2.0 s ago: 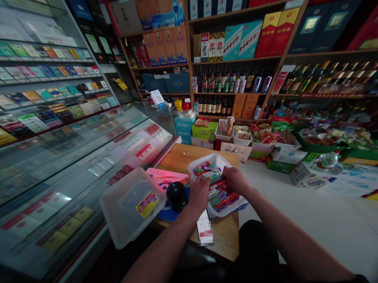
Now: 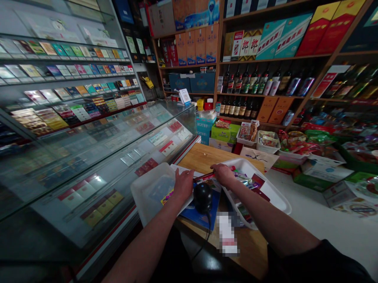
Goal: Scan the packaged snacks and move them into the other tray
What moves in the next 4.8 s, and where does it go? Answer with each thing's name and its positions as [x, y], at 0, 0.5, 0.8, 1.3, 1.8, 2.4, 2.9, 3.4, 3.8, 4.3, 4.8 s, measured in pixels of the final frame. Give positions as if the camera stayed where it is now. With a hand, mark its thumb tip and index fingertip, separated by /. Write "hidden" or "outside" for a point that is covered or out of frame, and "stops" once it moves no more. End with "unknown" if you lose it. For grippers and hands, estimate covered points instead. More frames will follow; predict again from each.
thin red snack stick: [203, 177] [189, 179] [176, 189] hidden hidden [168, 217] stops
white and green snack packet: [243, 181] [243, 181] [243, 181] [243, 181] [243, 181] [243, 181] [244, 183] [245, 172] [233, 165] [211, 165] [202, 170]
left hand: [190, 179]/[194, 171] [175, 183]/[181, 173] [161, 197]/[167, 184] [164, 205]/[167, 193] [194, 196]/[196, 187] [233, 190]/[238, 179] [236, 192]/[237, 178] [239, 191]/[237, 166] [234, 186]/[227, 159] [215, 190]/[204, 162] [206, 195]/[194, 168]
right hand: [216, 171]/[211, 168] [202, 172]/[197, 169] [189, 182]/[184, 180] [185, 191]/[181, 189] [210, 183]/[205, 181] [253, 179]/[248, 176] [253, 184]/[247, 179] [251, 176]/[248, 163] [235, 174]/[238, 156] [214, 176]/[217, 156] unknown

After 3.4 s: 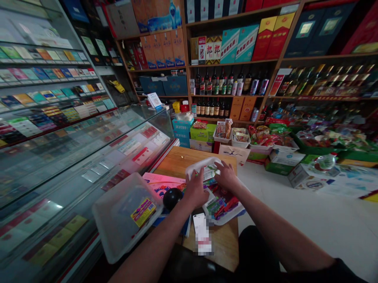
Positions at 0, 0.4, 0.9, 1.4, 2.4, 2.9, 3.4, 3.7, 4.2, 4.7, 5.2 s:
white and green snack packet: [210, 172] [197, 167] [176, 171] [168, 177] [172, 181] stops
left hand: [205, 192]/[203, 168] [197, 189]/[190, 163] [179, 197]/[167, 170] [172, 203]/[159, 177] [175, 206]/[163, 180] [175, 205]/[164, 180] [176, 204]/[167, 185] stops
right hand: [217, 175]/[215, 163] [201, 176]/[203, 157] [179, 182]/[183, 161] unknown

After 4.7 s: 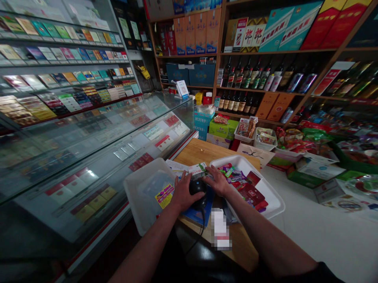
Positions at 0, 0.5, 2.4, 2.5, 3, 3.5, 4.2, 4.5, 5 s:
white and green snack packet: [198, 170] [198, 170] [196, 166] [196, 165] [195, 168] [191, 163] [157, 178] stops
left hand: [203, 194]/[193, 174] [203, 193]/[192, 174] [190, 173]/[195, 174] [189, 173]/[194, 173] [186, 168]/[193, 174] [182, 168]/[189, 171] [146, 186]/[148, 185] [151, 203]/[151, 194] [181, 261]/[177, 236]
right hand: [204, 178]/[205, 169] [203, 176]/[203, 168] [202, 161]/[202, 161] [203, 161]/[203, 162] [201, 165]/[201, 164] [198, 160]/[197, 160] [161, 189]/[163, 175] [162, 210]/[157, 196] [202, 266]/[196, 243]

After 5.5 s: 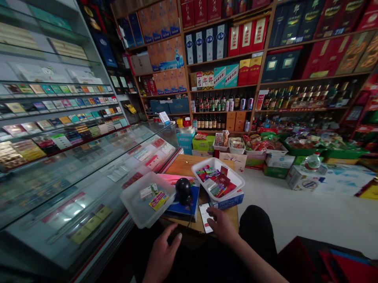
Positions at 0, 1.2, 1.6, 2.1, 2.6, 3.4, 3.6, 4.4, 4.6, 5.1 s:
white snack packet with red print: [209, 185] [209, 185] [209, 185] [211, 180] [201, 170] [177, 169] [176, 170] [177, 172] stops
left hand: [179, 233]/[178, 224] [208, 190]/[207, 184] [208, 186]/[207, 181] [210, 182]/[210, 175] [202, 179]/[201, 168] [178, 181]/[177, 168] [178, 182]/[175, 170] [180, 183]/[177, 171] [182, 184]/[177, 173] [184, 185]/[177, 176]
right hand: [210, 220]/[206, 211] [218, 183]/[214, 175] [214, 182]/[211, 179] [213, 178]/[211, 177] [204, 173]/[201, 167] [182, 178]/[177, 167] [181, 179]/[176, 168] [180, 180]/[177, 170] [180, 182]/[179, 172] [180, 183]/[179, 174]

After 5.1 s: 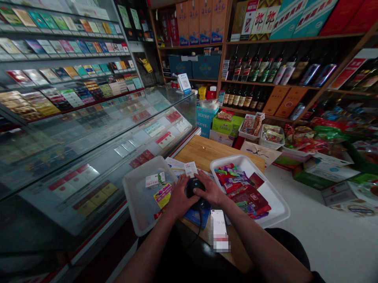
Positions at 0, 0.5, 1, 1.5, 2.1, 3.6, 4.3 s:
white snack packet with red print: [191, 169] [183, 168] [154, 182] [151, 191] [149, 200] stops
left hand: [198, 194]/[191, 177] [191, 197]/[183, 177] [162, 212]/[154, 193] [162, 221]/[156, 199] [211, 223]/[209, 195] [234, 184]/[233, 183] [228, 175]/[227, 177]
right hand: [194, 191]/[193, 174] [187, 194]/[186, 174] [157, 217]/[156, 191] [157, 226]/[154, 197] [214, 198]/[214, 179] [243, 186]/[242, 186] unknown

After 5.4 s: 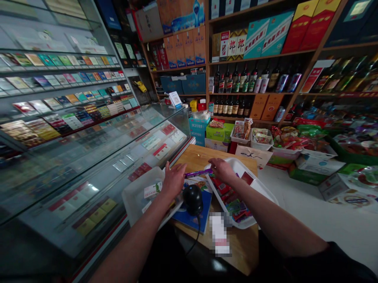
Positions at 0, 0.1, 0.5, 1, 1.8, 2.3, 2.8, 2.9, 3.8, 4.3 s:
purple snack stick: [198, 173] [196, 173] [192, 177] [194, 178] [168, 190] [163, 202] stops
left hand: [184, 173]/[188, 165] [181, 174]/[185, 166] [176, 178]/[180, 170] [178, 181]/[182, 172] [152, 196]/[156, 185] [141, 216]/[146, 204] [167, 216]/[169, 205] [179, 217]/[181, 205] [232, 228]/[237, 213] [234, 214]/[234, 197]
right hand: [214, 168]/[209, 162] [211, 168]/[206, 163] [205, 168]/[201, 164] [207, 169]/[203, 165] [182, 178]/[178, 174] [172, 195]/[166, 190] [191, 206]/[185, 195] [206, 204]/[201, 193] [248, 208]/[240, 199] [251, 203]/[247, 195]

